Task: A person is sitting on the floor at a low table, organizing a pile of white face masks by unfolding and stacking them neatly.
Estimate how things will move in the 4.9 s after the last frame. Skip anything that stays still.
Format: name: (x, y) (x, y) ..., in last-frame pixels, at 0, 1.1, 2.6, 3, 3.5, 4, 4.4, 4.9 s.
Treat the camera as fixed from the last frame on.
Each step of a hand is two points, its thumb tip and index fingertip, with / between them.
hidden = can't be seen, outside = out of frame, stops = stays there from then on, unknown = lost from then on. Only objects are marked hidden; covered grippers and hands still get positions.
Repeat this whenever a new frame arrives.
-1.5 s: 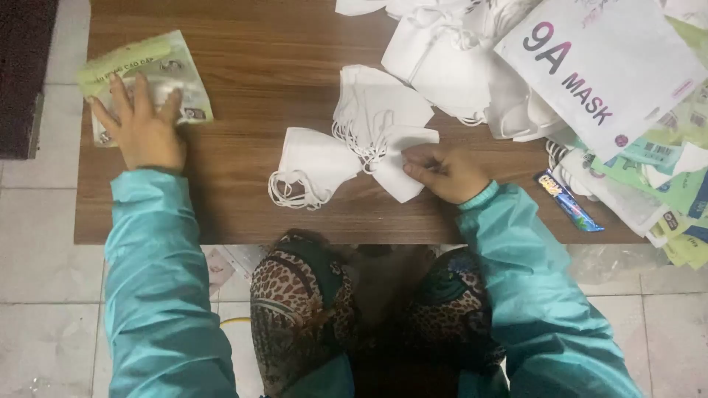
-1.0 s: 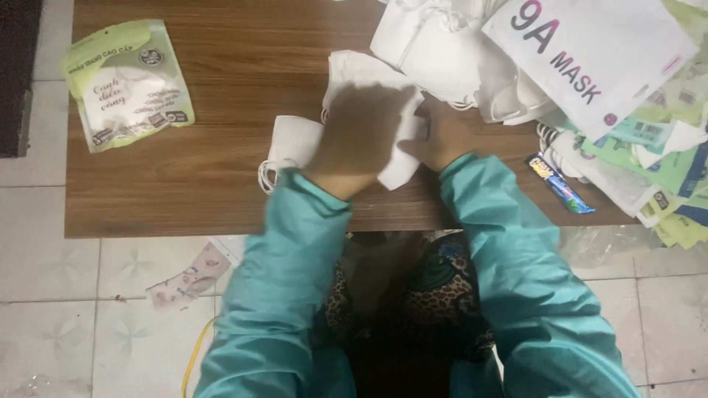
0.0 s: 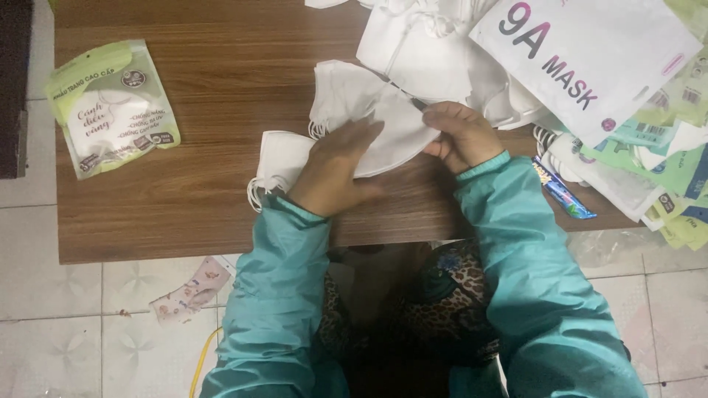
stack of white face masks: (393, 138) (384, 150) (367, 172) (366, 184) (380, 171) (385, 171) (304, 106) (191, 85)
left hand: (381, 193)/(380, 125) (356, 127)/(366, 122) (354, 121)/(365, 129) (354, 122)/(366, 133) (360, 138)/(369, 138) (360, 139)/(376, 146) (252, 102)/(260, 95) (131, 112)/(144, 86)
right hand: (431, 115)/(431, 115) (398, 144)/(412, 111) (373, 181)/(362, 184) (377, 196)/(372, 203) (400, 167)/(398, 162) (397, 161)/(399, 156) (393, 149)/(401, 132) (317, 199)/(309, 175)

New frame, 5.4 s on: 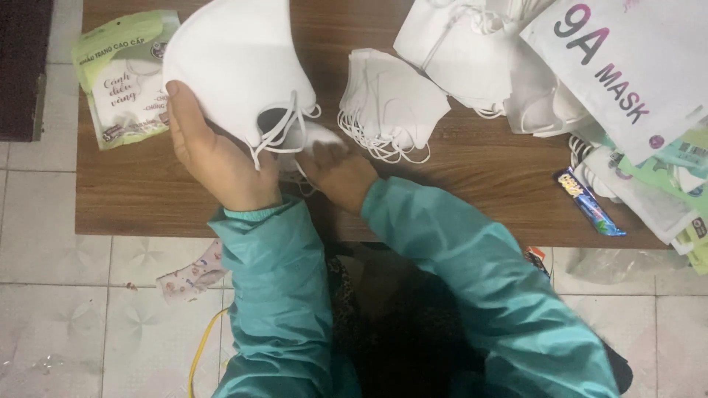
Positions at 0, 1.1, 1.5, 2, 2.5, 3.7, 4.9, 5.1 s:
stack of white face masks: (241, 72) (333, 95) (352, 107) (359, 115) (394, 145) (353, 102) (338, 94) (339, 94)
small bundle of white face masks: (310, 146) (406, 91) hidden hidden hidden hidden hidden hidden
white face mask: hidden hidden (419, 88) (426, 140) (403, 149) hidden hidden hidden
left hand: (178, 101)/(194, 71) (302, 85)/(307, 74) (325, 93)/(329, 78) (338, 97)/(349, 87) (369, 113)/(381, 106) (318, 90)/(330, 77) (304, 86)/(307, 68) (300, 86)/(312, 69)
right hand: (319, 166)/(301, 143) (419, 103)/(432, 50) (419, 104)/(437, 53) (444, 115)/(442, 106) (424, 126)/(423, 114) (433, 100)/(436, 94) (431, 108)/(444, 80) (438, 99)/(445, 87)

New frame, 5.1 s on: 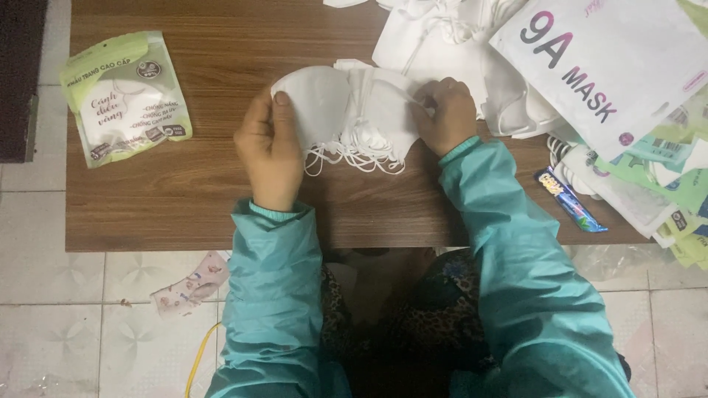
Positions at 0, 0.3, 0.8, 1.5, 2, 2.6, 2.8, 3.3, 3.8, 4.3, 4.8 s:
stack of white face masks: (314, 106) (304, 104) (366, 139) (365, 138) (370, 138) (327, 105) (327, 106) (329, 111) (325, 108) (366, 144) (365, 146)
white face mask: (396, 108) (399, 122) (373, 144) hidden hidden hidden hidden hidden hidden hidden hidden
white face mask: hidden hidden hidden hidden hidden hidden (387, 110) (390, 112) (400, 105) (372, 149) hidden
left hand: (277, 101)/(288, 85) (279, 100)/(287, 82) (325, 112)/(339, 102) (329, 113)/(343, 99) (351, 115)/(358, 99) (290, 102)/(289, 80) (291, 101)/(292, 80) (295, 105)/(296, 82) (293, 102)/(293, 80) (338, 117)/(343, 101) (341, 118)/(352, 105)
right hand: (414, 108)/(419, 98) (431, 107)/(424, 99) (392, 124)/(392, 115) (386, 118)/(388, 114) (386, 114)/(390, 114) (395, 115)/(407, 88) (390, 126)/(416, 80) (401, 127)/(411, 96) (397, 121)/(414, 101) (381, 128)/(382, 132) (383, 120)/(389, 122)

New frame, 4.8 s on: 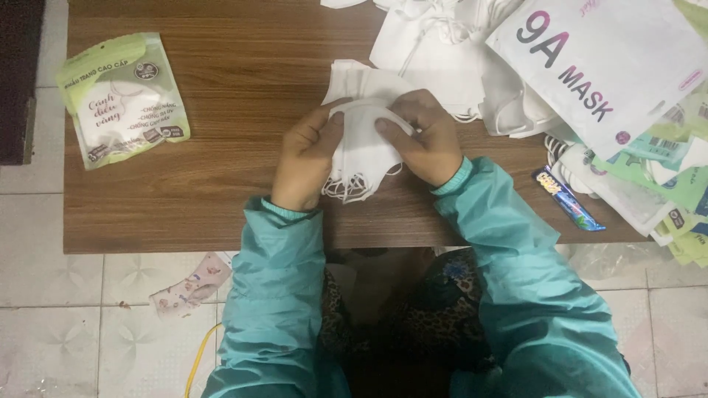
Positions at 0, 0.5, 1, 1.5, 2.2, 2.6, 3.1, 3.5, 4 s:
stack of white face masks: (363, 146) (366, 147) (367, 147) (314, 106) (320, 111) (318, 110) (351, 141) (360, 144) (364, 151)
white face mask: hidden hidden hidden (380, 109) (381, 112) (381, 112) (361, 141) hidden hidden
left hand: (338, 118)/(350, 104) (339, 118)/(355, 106) (353, 128)/(361, 114) (290, 104)/(292, 83) (296, 105)/(300, 88) (307, 101)/(305, 88) (333, 117)/(338, 110) (340, 120)/(346, 116) (355, 127)/(356, 123)
right hand: (381, 119)/(386, 121) (379, 127)/(389, 125) (392, 115)/(391, 120) (388, 124)/(412, 81) (396, 126)/(398, 105) (399, 128)/(400, 109) (371, 148)/(374, 129) (374, 129)/(387, 96) (377, 132)/(388, 121)

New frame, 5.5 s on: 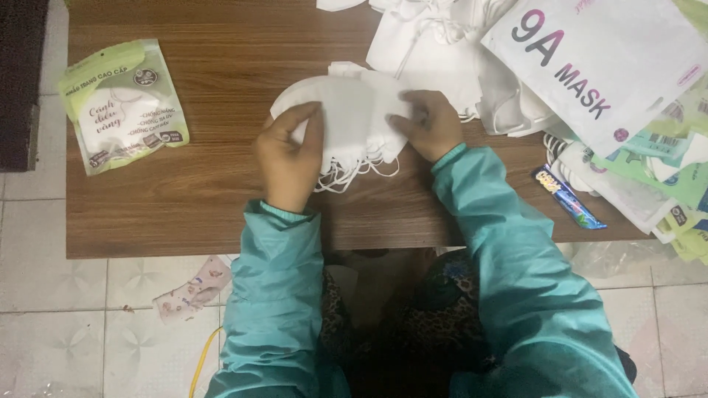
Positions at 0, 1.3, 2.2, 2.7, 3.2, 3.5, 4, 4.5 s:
stack of white face masks: (330, 119) (315, 115) (329, 124) (354, 132) (342, 124) (297, 106) (308, 109) (301, 107)
white face mask: (386, 114) (389, 108) (361, 128) (361, 137) hidden hidden hidden hidden
left hand: (315, 116)/(320, 107) (310, 113)/(307, 105) (312, 112)/(327, 114) (344, 119)/(337, 119) (316, 113)/(320, 112) (280, 103)/(280, 98) (291, 105)/(291, 102) (282, 103)/(283, 97)
right hand: (394, 120)/(403, 97) (414, 113)/(416, 107) (382, 125)/(390, 110) (382, 117)/(390, 98) (391, 105)/(385, 104) (396, 120)/(402, 100) (391, 128)/(403, 99) (411, 107)/(408, 99)

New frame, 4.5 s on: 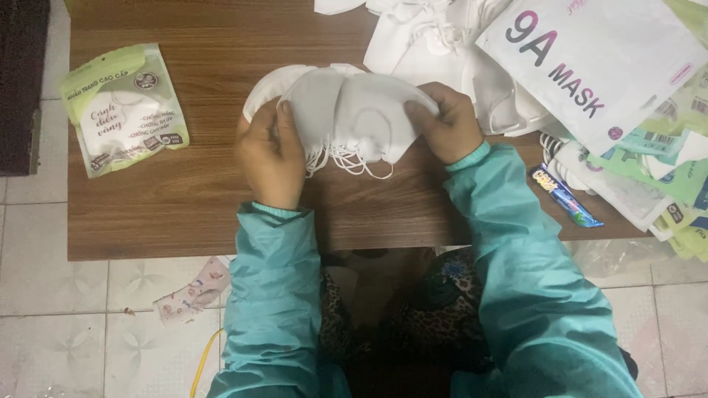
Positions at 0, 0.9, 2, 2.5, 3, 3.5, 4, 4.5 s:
stack of white face masks: (301, 108) (356, 141) (313, 112) (313, 111) (312, 111) (312, 111) (300, 109) (339, 134)
white face mask: (381, 115) (365, 147) hidden hidden hidden hidden hidden hidden
white face mask: hidden hidden (380, 116) (382, 118) (386, 122) (389, 117) (385, 108) (347, 134)
left hand: (282, 105)/(283, 99) (329, 118)/(338, 120) (285, 104)/(295, 102) (284, 104)/(295, 102) (284, 103)/(295, 102) (284, 104)/(295, 103) (277, 99)/(280, 97) (322, 116)/(329, 116)
right hand: (410, 108)/(406, 100) (381, 132)/(379, 128) (388, 130)/(406, 88) (404, 126)/(406, 112) (401, 122)/(410, 82) (420, 111)/(416, 98) (423, 99)/(420, 88) (359, 169)/(362, 118)

